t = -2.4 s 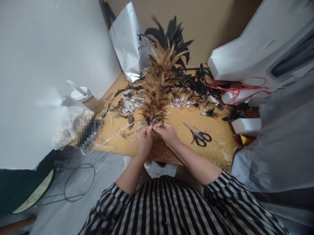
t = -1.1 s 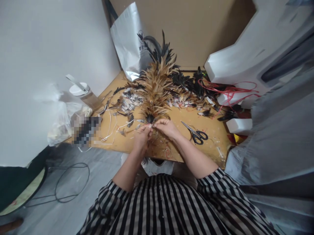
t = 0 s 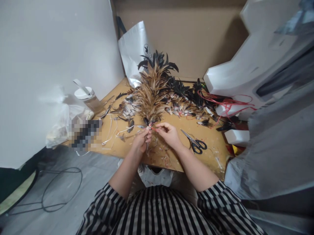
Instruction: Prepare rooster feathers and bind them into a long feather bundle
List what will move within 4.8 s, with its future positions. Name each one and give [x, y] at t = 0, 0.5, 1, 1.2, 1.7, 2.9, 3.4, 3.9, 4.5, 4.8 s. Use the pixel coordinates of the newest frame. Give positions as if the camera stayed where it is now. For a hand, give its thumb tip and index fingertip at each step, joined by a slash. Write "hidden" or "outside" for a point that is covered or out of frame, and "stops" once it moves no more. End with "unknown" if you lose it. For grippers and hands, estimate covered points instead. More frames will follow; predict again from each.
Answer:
long brown and black feather bundle: [154, 90] [155, 94] [154, 101] [152, 100] [142, 105] [165, 102] [173, 105] [158, 93] [176, 93] [168, 106]
red binding string: [154, 129] [153, 130] [156, 132] [155, 131] [148, 137] [150, 137] [148, 136] [143, 136] [152, 136] [152, 137]
left hand: [151, 128]/[149, 129] [151, 131]/[150, 133] [152, 135]/[150, 138] [151, 135]/[149, 139] [143, 137]/[142, 138] [152, 140]/[154, 143] [148, 137]/[150, 144] [139, 134]/[142, 143] [149, 136]/[152, 143] [150, 137]/[149, 145]
right hand: [157, 130]/[155, 127] [155, 133]/[152, 131] [153, 133]/[155, 134] [154, 133]/[156, 133] [151, 139]/[152, 141] [150, 136]/[150, 137] [149, 137]/[149, 136] [149, 139]/[150, 139] [156, 136]/[156, 140] [153, 139]/[154, 138]

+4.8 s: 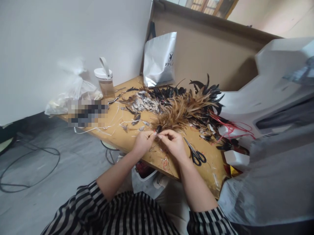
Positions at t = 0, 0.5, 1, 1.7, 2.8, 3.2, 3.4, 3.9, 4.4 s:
long brown and black feather bundle: [184, 108] [179, 117] stops
left hand: [156, 134]/[152, 142] [158, 138]/[160, 143] [156, 137]/[159, 138] [156, 137]/[152, 138] [159, 139]/[156, 140] [158, 139]/[155, 140] [159, 140]/[155, 139] [156, 139]/[160, 137] [156, 137]/[156, 138]

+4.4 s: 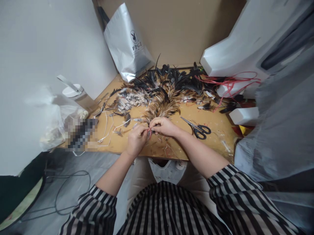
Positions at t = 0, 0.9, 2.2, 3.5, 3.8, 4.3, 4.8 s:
long brown and black feather bundle: [165, 101] [165, 101] [156, 92] [154, 74] [172, 64] [169, 53] [153, 38]
red binding string: [150, 129] [146, 130] [148, 125] [149, 120] [156, 118] [157, 112] [159, 108]
left hand: [149, 131]/[150, 131] [143, 129]/[141, 131] [145, 126]/[141, 129] [147, 121]/[144, 123] [156, 120]/[152, 117] [159, 109]/[159, 111] [157, 103]/[155, 103]
right hand: [151, 129]/[151, 130] [157, 131]/[157, 133] [155, 126]/[156, 129] [153, 120]/[152, 123] [156, 115]/[160, 121] [159, 110]/[158, 110] [161, 112]/[159, 111]

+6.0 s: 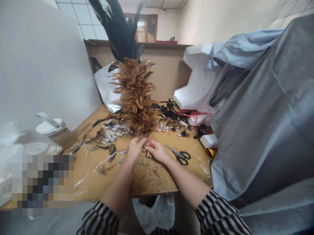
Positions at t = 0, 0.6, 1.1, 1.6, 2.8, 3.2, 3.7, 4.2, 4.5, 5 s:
long brown and black feather bundle: [135, 86] [129, 93] [128, 95] [127, 96] [127, 96] [130, 97] [119, 98] [137, 98] [141, 97] [141, 98]
black-handled scissors: [180, 155] [180, 155] [178, 154] [177, 156] [161, 128] [159, 131] [154, 140] [154, 135] [157, 132] [157, 123]
red binding string: [148, 144] [147, 142] [141, 144] [140, 146] [140, 142] [141, 143] [136, 142] [142, 146] stops
left hand: [147, 138]/[149, 139] [144, 139]/[145, 138] [142, 136]/[143, 139] [142, 137]/[142, 139] [142, 136]/[142, 140] [142, 137]/[142, 140] [137, 136]/[138, 136] [144, 138]/[143, 141] stops
right hand: [145, 147]/[146, 149] [148, 149]/[148, 148] [182, 158]/[181, 155] [187, 160]/[180, 154] [164, 130]/[158, 125] [160, 135]/[155, 129] [154, 145]/[152, 135] [151, 139]/[152, 130] [154, 133]/[155, 126] [154, 124]/[155, 118]

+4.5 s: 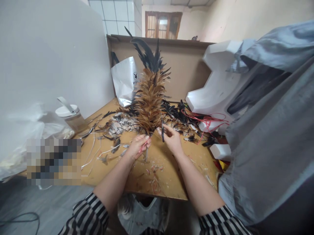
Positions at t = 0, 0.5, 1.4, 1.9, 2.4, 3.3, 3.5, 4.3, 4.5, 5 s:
long brown and black feather bundle: [150, 93] [150, 94] [160, 100] [168, 106] [170, 110] [154, 98] [145, 93] [145, 91] [146, 92] [148, 95]
black-handled scissors: [162, 131] [164, 123] [177, 101] [193, 97] [204, 96] [199, 98] [183, 113] [156, 125] [157, 123] [165, 109]
red binding string: [146, 144] [144, 145] [144, 148] [144, 153] [142, 154] [134, 149] stops
left hand: [149, 138]/[148, 141] [149, 137]/[147, 141] [151, 141]/[146, 147] [151, 146]/[146, 150] [149, 148]/[144, 152] [141, 143]/[140, 143] [139, 139]/[140, 140] [139, 139]/[141, 141] stops
right hand: [159, 132]/[161, 125] [160, 123]/[162, 117] [174, 105]/[175, 100] [188, 100]/[189, 96] [198, 98]/[197, 95] [196, 100]/[194, 96] [178, 116]/[179, 111] [150, 130]/[153, 123] [152, 126]/[154, 120] [160, 109]/[161, 105]

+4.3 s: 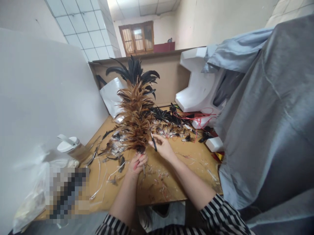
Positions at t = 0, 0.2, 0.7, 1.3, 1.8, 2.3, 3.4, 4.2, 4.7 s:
long brown and black feather bundle: [136, 110] [137, 110] [139, 112] [142, 112] [147, 113] [147, 113] [140, 109] [139, 105] [135, 103]
black-handled scissors: [153, 138] [153, 136] [157, 123] [161, 116] [168, 104] [172, 86] [175, 117] [160, 154] [158, 149]
red binding string: [136, 164] [137, 165] [138, 164] [138, 165] [138, 166] [138, 166] [143, 160] [149, 156] [151, 153]
left hand: [141, 154]/[143, 155] [142, 155]/[143, 155] [143, 155]/[143, 156] [143, 157]/[143, 158] [144, 158]/[144, 159] [144, 159]/[144, 159] [146, 152]/[144, 155] [149, 150]/[148, 149] [148, 149]/[152, 152]
right hand: [149, 144]/[150, 136] [149, 141]/[150, 134] [153, 124]/[153, 119] [156, 117]/[157, 112] [164, 108]/[163, 105] [168, 86]/[167, 88] [171, 119]/[171, 114] [160, 157]/[159, 145] [156, 151]/[159, 139]

